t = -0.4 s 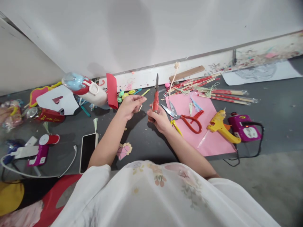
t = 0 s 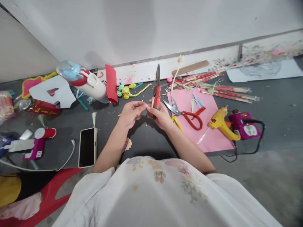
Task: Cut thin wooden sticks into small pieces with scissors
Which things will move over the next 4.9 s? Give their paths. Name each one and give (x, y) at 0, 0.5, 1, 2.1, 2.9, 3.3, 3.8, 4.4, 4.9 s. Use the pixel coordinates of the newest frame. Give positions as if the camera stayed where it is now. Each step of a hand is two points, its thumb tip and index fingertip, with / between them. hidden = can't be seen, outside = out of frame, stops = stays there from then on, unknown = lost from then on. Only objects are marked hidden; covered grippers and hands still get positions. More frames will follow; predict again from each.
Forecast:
short wooden stick piece: (145, 105) (146, 107) (146, 108) (145, 108) (146, 109) (146, 109) hidden hidden (133, 108)
left hand: (149, 105)/(146, 107) (147, 108)/(146, 107) (146, 109)/(147, 108) (145, 110)/(146, 109) (145, 111)/(146, 109) (145, 111)/(146, 109) (134, 107)/(135, 106) (138, 106)/(138, 106) (129, 107)/(130, 107)
right hand: (148, 108)/(151, 102) (148, 107)/(151, 100) (148, 109)/(152, 100) (147, 109)/(150, 102) (147, 110)/(151, 102) (147, 110)/(150, 101) (147, 109)/(150, 102) (146, 111)/(150, 103) (144, 113)/(149, 104)

